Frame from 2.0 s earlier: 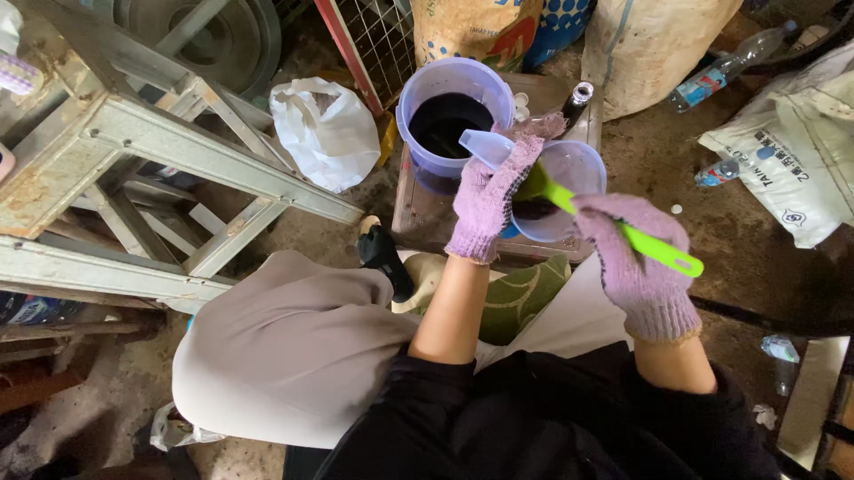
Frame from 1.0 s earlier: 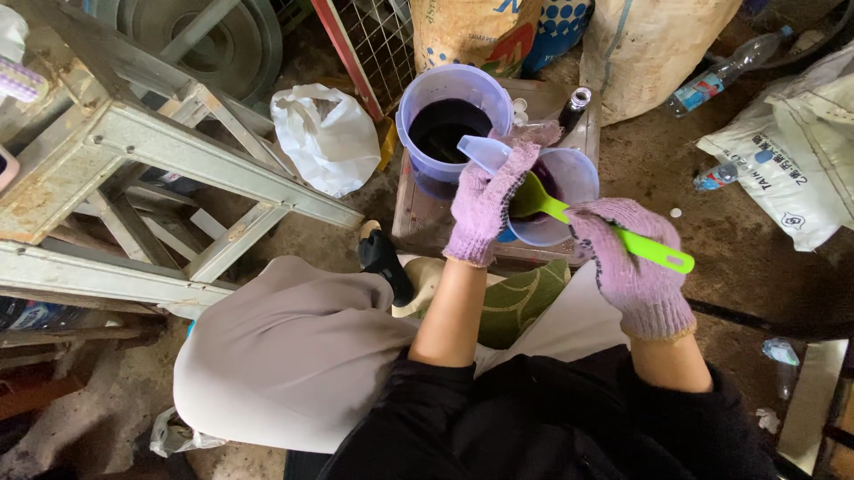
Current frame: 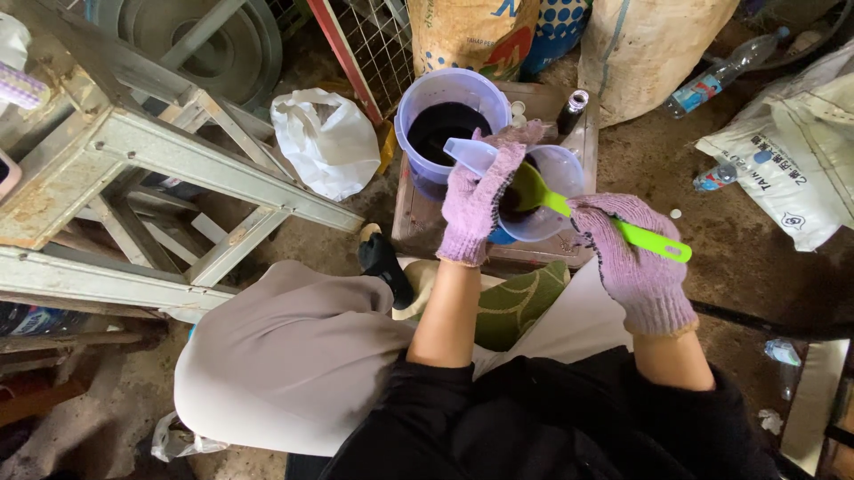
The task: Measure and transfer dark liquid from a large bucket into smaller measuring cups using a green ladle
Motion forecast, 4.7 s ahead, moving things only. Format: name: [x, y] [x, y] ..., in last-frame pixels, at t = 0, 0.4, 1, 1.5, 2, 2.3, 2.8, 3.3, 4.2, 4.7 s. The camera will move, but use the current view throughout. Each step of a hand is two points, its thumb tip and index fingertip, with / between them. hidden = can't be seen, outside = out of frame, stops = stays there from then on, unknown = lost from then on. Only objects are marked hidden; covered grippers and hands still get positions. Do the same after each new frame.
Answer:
green plastic ladle: [591, 216] [583, 223] [608, 206] [631, 202] [671, 212] [698, 210] [656, 203] [620, 186] [586, 208] [570, 210]
translucent purple measuring cup: [534, 191] [527, 190] [484, 169] [466, 163] [485, 166] [501, 174] [494, 187] [473, 164] [443, 160] [441, 164]
left hand: [515, 153]/[498, 136] [513, 155]/[479, 125] [459, 139]/[420, 126] [441, 133]/[437, 116] [448, 129]/[450, 111] [461, 139]/[468, 125] [466, 131]/[470, 136] [432, 134]/[440, 105] [413, 140]/[402, 113] [422, 149]/[414, 102]
right hand: [581, 216]/[577, 207] [567, 220]/[558, 215] [627, 193]/[618, 189] [652, 188]/[638, 181] [689, 194]/[674, 186] [725, 195]/[708, 184] [672, 187]/[657, 181] [634, 166]/[629, 164] [591, 200]/[586, 195] [568, 212]/[560, 203]

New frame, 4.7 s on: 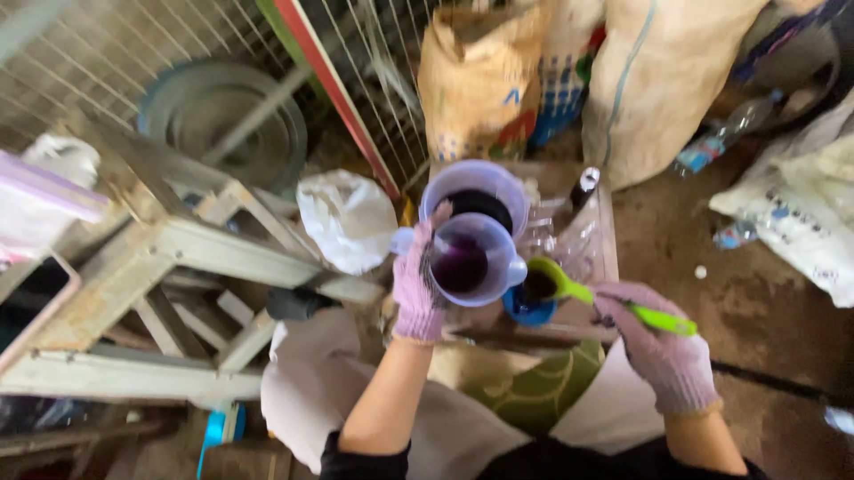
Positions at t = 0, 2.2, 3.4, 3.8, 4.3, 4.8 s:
green plastic ladle: [603, 301] [617, 298] [624, 290] [637, 300] [599, 311] [589, 310]
translucent purple measuring cup: [471, 260] [487, 262] [481, 255] [443, 244] [431, 243] [435, 244]
left hand: [452, 247]/[443, 204] [464, 232]/[464, 216] [427, 213]/[442, 201] [393, 217]/[405, 194] [369, 224]/[389, 203] [376, 220]/[398, 198]
right hand: [602, 304]/[592, 294] [607, 303]/[628, 299] [664, 308]/[656, 303] [658, 294]/[644, 292] [594, 309]/[591, 302] [585, 315]/[578, 311]

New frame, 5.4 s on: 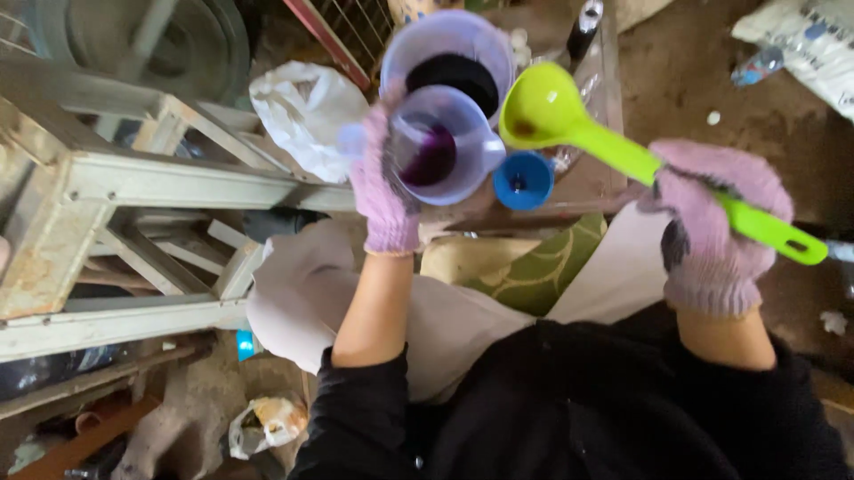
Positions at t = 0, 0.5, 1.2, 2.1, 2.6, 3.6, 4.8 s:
green plastic ladle: [654, 169] [537, 210] [522, 214] [527, 216] [533, 195] [624, 159] [644, 142]
translucent purple measuring cup: [440, 145] [481, 179] [493, 186] [473, 186] [478, 192] [421, 152] [382, 172]
left hand: [382, 125]/[391, 90] [445, 149]/[435, 122] [464, 145]/[450, 121] [436, 143]/[416, 125] [447, 147]/[453, 135] [372, 123]/[385, 142] [326, 166]/[347, 147]
right hand: [661, 178]/[661, 153] [533, 226]/[505, 211] [520, 240]/[497, 231] [499, 238]/[519, 222] [540, 176]/[542, 191] [694, 108]/[683, 130] [718, 120]/[690, 132]

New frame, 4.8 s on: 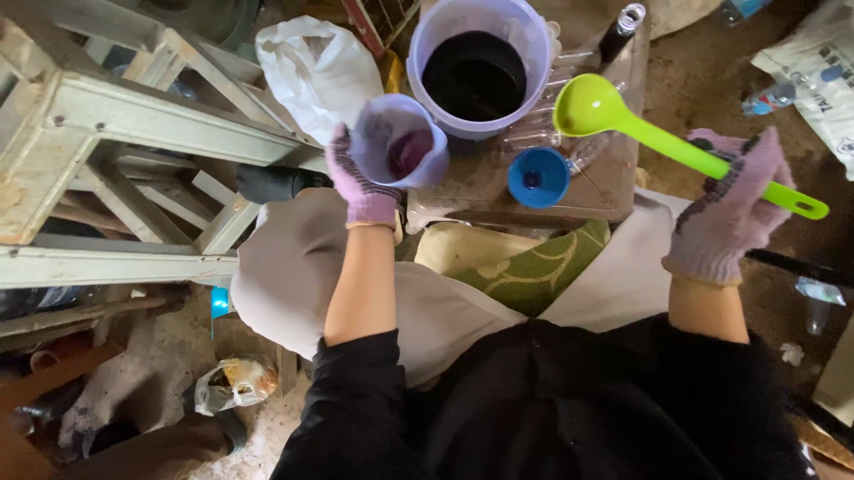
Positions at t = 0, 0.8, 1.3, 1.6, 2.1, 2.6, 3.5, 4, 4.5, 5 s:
green plastic ladle: [681, 151] [668, 142] [600, 46] [524, 50] [476, 56] [481, 44] [483, 70] [484, 66] [483, 59] [480, 71]
translucent purple measuring cup: [399, 143] [461, 177] [463, 152] stops
left hand: [340, 126]/[364, 109] [432, 161]/[438, 156] [411, 148]/[411, 180] [393, 60]/[378, 64] [427, 26]/[420, 27] [430, 28]/[420, 37] [435, 25]/[422, 43] [431, 22]/[418, 44] [432, 21]/[418, 47] [431, 39]/[434, 48]
right hand: [764, 140]/[730, 148] [785, 129]/[787, 107] outside/[655, 2] outside/[508, 13] [461, 61]/[484, 62] [462, 39]/[475, 51] [468, 70]/[477, 69] [461, 69]/[465, 67] [460, 56]/[460, 49] [458, 80]/[481, 75]

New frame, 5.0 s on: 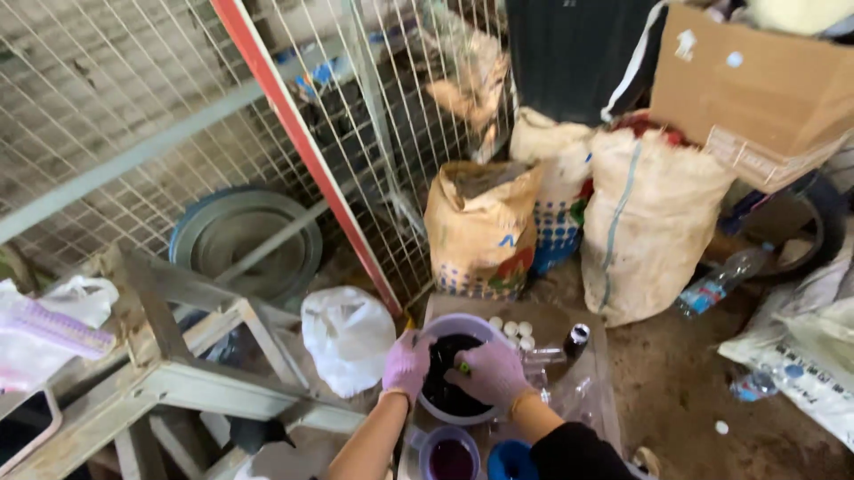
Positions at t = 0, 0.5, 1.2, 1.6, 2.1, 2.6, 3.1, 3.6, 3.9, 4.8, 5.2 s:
left hand: [430, 338]/[433, 341] [422, 345]/[419, 325] [420, 338]/[421, 320] [420, 339]/[420, 320] [419, 340]/[420, 320] [419, 339]/[419, 320] [420, 340]/[419, 323] [442, 340]/[424, 312] [440, 343]/[429, 319] stops
right hand: [447, 374]/[466, 370] [447, 377]/[467, 369] [441, 361]/[467, 365] [438, 350]/[463, 359] [443, 358]/[466, 361] [438, 360]/[464, 363] [438, 361]/[459, 367] [449, 339]/[464, 341] [448, 365]/[465, 365] [445, 354]/[467, 370] [450, 361]/[463, 363]

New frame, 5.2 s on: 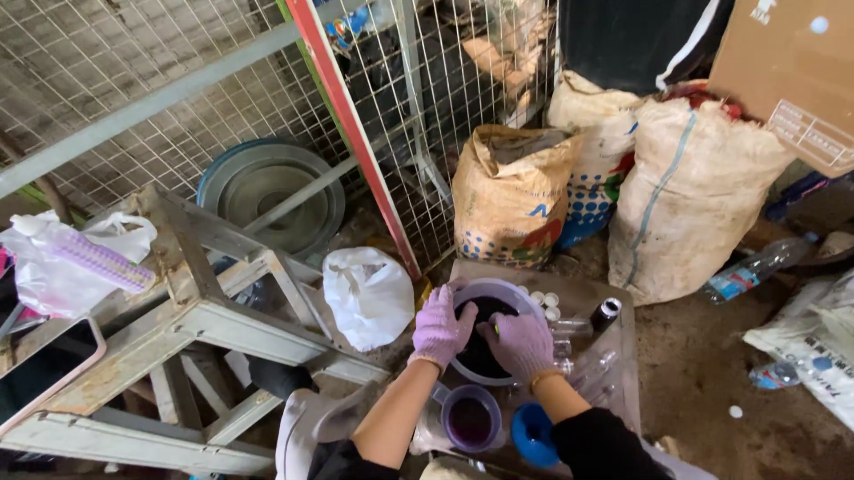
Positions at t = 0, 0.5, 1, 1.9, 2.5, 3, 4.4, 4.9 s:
left hand: [476, 304]/[463, 286] [469, 301]/[461, 284] [460, 301]/[452, 284] [459, 311]/[453, 291] [460, 311]/[454, 294] [460, 311]/[452, 291] [460, 306]/[457, 290] [463, 305]/[458, 288]

